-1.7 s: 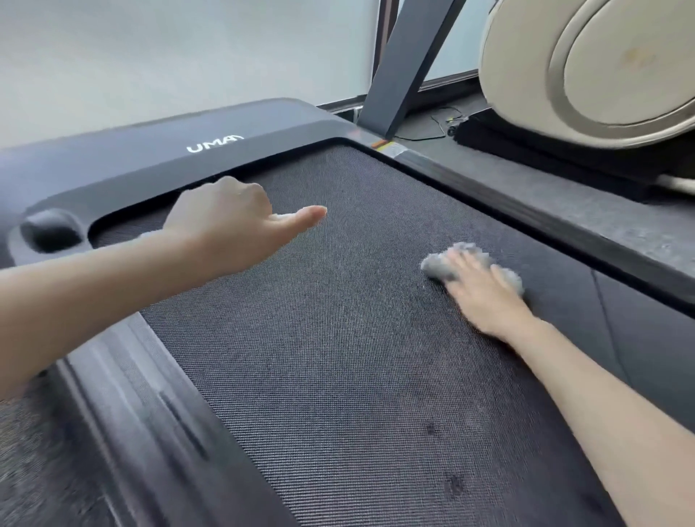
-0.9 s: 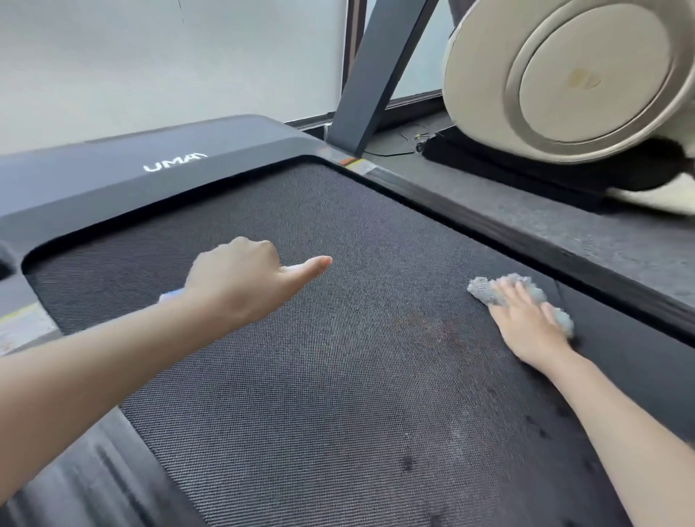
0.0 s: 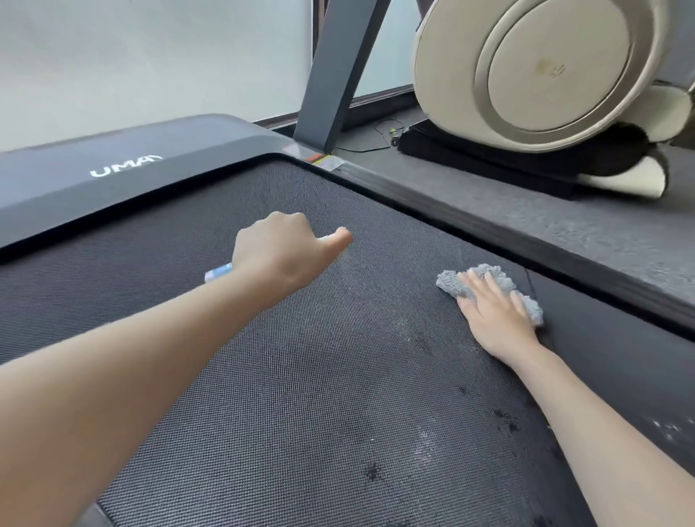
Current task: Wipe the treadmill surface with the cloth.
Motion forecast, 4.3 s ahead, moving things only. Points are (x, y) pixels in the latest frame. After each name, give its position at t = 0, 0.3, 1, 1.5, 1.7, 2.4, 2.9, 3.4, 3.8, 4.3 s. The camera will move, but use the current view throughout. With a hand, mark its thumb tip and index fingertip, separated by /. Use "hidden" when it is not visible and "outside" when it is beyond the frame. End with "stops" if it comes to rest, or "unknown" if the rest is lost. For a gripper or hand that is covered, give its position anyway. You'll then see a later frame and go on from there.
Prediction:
gray fluffy cloth: (489, 288) (489, 287) (387, 260) (340, 294) (364, 256) (357, 264) (448, 267) (375, 307) (401, 336) (397, 280)
small white and blue spray bottle: (221, 273) (210, 263) hidden hidden hidden hidden hidden hidden hidden (119, 286)
left hand: (348, 224)/(299, 257) (337, 210)/(286, 251) (292, 213)/(224, 265) (302, 211)/(229, 267) (289, 208)/(217, 265) (283, 209)/(213, 267) (285, 209)/(215, 266) (289, 215)/(214, 269) (306, 221)/(229, 272) (301, 239)/(217, 278)
right hand: (460, 295)/(460, 271) (461, 295)/(460, 271) (363, 270)/(366, 244) (320, 315)/(310, 280) (338, 268)/(339, 244) (326, 276)/(328, 252) (421, 272)/(424, 255) (359, 322)/(333, 298) (375, 367)/(367, 319) (367, 288)/(371, 265)

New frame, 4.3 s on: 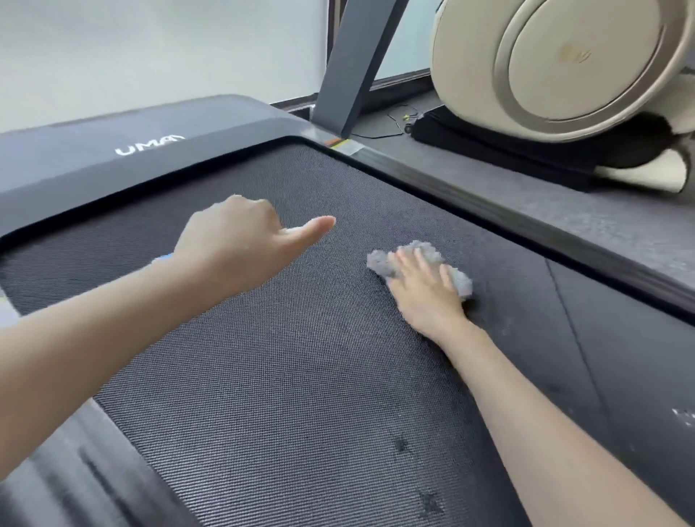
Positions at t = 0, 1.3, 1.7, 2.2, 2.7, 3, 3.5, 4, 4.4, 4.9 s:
gray fluffy cloth: (419, 265) (251, 318) (455, 249) (263, 307) (475, 263) (295, 333) (439, 248) (252, 349) (377, 375) (321, 468)
left hand: (337, 218)/(254, 255) (300, 202)/(225, 255) (275, 205)/(197, 258) (276, 198)/(184, 252) (283, 219)/(190, 265) (310, 211)/(213, 255) (199, 213)/(100, 267) (233, 240)/(114, 285) (299, 290)/(208, 322) (316, 330)/(235, 343)
right hand: (390, 272)/(393, 250) (228, 354)/(211, 312) (427, 254)/(433, 233) (232, 342)/(219, 309) (449, 270)/(452, 246) (266, 372)/(252, 327) (413, 250)/(420, 234) (234, 395)/(209, 346) (336, 407)/(334, 347) outside/(271, 449)

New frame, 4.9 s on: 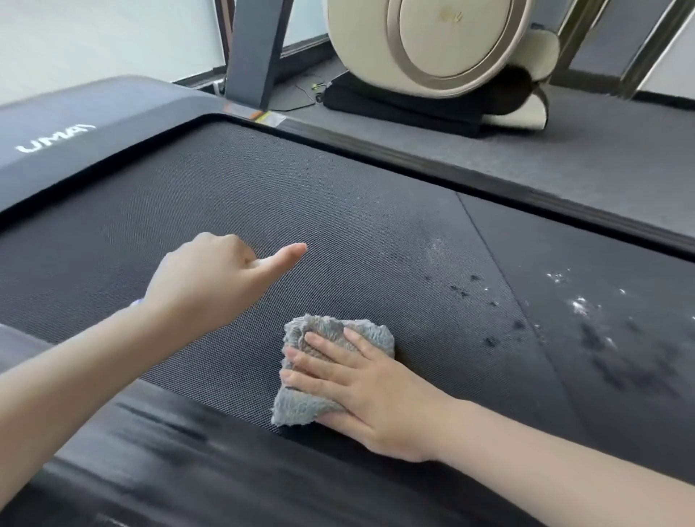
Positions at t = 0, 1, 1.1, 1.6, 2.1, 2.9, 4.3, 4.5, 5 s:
gray fluffy cloth: (327, 364) (603, 323) (603, 324) (598, 325) (567, 326) (575, 327) (565, 322) (566, 322) (486, 241)
small white and blue spray bottle: hidden (355, 344) (355, 338) (288, 403) (332, 371) (367, 279) (440, 198) (448, 200) (419, 217)
left hand: (307, 251)/(232, 291) (429, 285)/(376, 334) (425, 289)/(376, 334) (377, 350)/(301, 388) (406, 323)/(342, 362) (432, 234)/(394, 272) (499, 174)/(465, 192) (502, 178)/(472, 201) (480, 202)/(421, 224)
right hand: (315, 408)/(285, 365) (576, 340)/(552, 301) (575, 339)/(553, 302) (572, 341)/(547, 303) (539, 341)/(520, 304) (551, 344)/(527, 302) (533, 335)/(523, 295) (536, 333)/(524, 294) (467, 250)/(452, 226)

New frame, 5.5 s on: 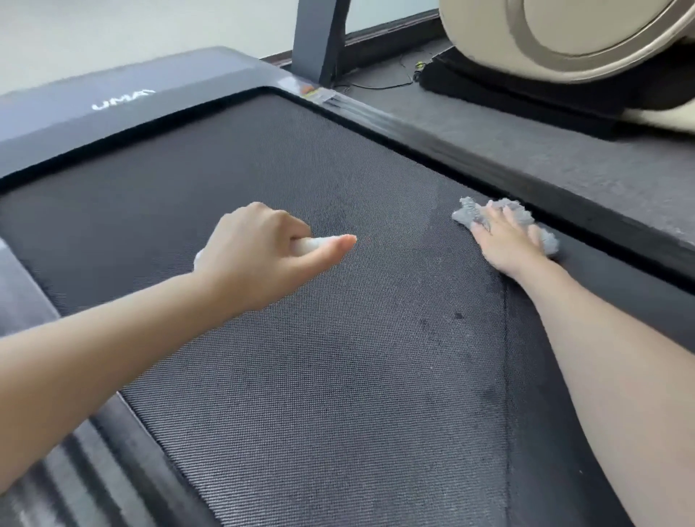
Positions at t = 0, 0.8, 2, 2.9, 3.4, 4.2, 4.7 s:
gray fluffy cloth: (505, 222) (488, 295) outside (373, 391) (542, 286) (547, 282) (518, 400)
small white and blue spray bottle: (266, 252) (147, 299) (210, 408) (206, 406) (250, 358) (291, 355) (355, 336)
left hand: (353, 243)/(271, 260) (245, 285)/(168, 308) (349, 392)/(227, 398) (345, 379)/(213, 397) (370, 345)/(250, 358) (402, 349)/(287, 358) (477, 324)/(366, 333)
right hand: (473, 224)/(483, 205) (451, 296)/(463, 267) outside/(277, 526) (344, 437)/(321, 392) (504, 294)/(504, 263) (510, 293)/(510, 260) (505, 442)/(468, 367)

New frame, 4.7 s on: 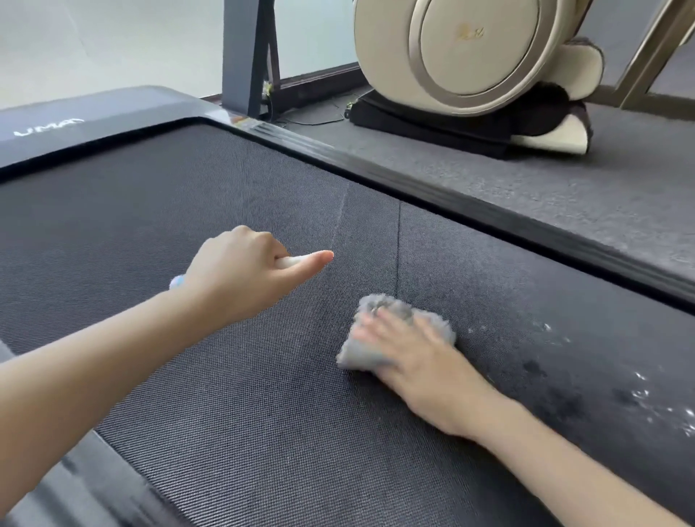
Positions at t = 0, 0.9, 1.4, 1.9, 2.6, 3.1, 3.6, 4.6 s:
gray fluffy cloth: (391, 330) (449, 293) (287, 362) (387, 260) (344, 325) (373, 296) (388, 265) (352, 373)
small white and blue spray bottle: (241, 273) (265, 268) (224, 274) (206, 279) (212, 273) (198, 270) (198, 272) (179, 275)
left hand: (332, 256)/(255, 276) (338, 247)/(282, 272) (306, 259)/(238, 285) (287, 259)/(218, 285) (296, 253)/(222, 279) (292, 248)/(210, 278) (296, 247)/(211, 276) (285, 246)/(191, 281)
right hand: (376, 358)/(359, 316) (422, 307)/(414, 276) (261, 403)/(244, 367) (357, 270)/(355, 247) (318, 358)/(305, 314) (339, 309)/(339, 277) (357, 271)/(357, 250) (319, 399)/(318, 394)

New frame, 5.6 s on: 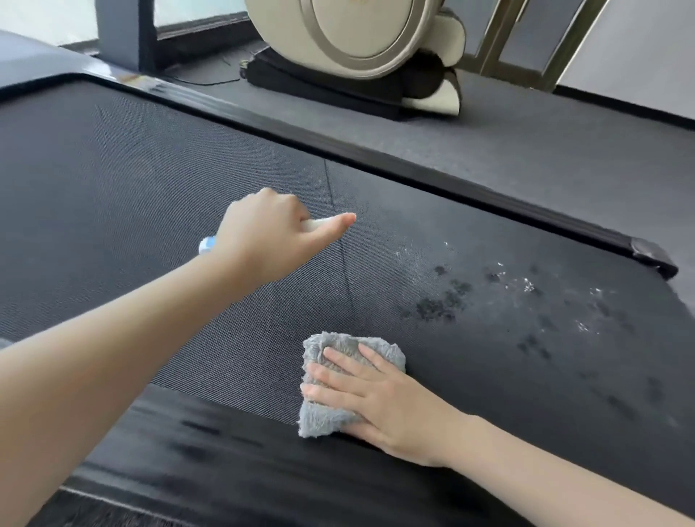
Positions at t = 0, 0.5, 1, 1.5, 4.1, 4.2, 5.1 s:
gray fluffy cloth: (345, 379) (426, 401) (494, 402) (486, 388) hidden (375, 323) (345, 305)
small white and blue spray bottle: (269, 235) (286, 299) (358, 315) (370, 316) (364, 192) (352, 196) (336, 217)
left hand: (354, 219)/(279, 242) (368, 275)/(289, 300) (433, 289)/(360, 314) (439, 292)/(371, 318) (426, 171)/(381, 196) (414, 176)/(363, 203) (392, 196)/(334, 223)
right hand: (333, 418)/(304, 379) (420, 441)/(385, 404) (486, 445)/(453, 407) (479, 425)/(445, 388) unknown

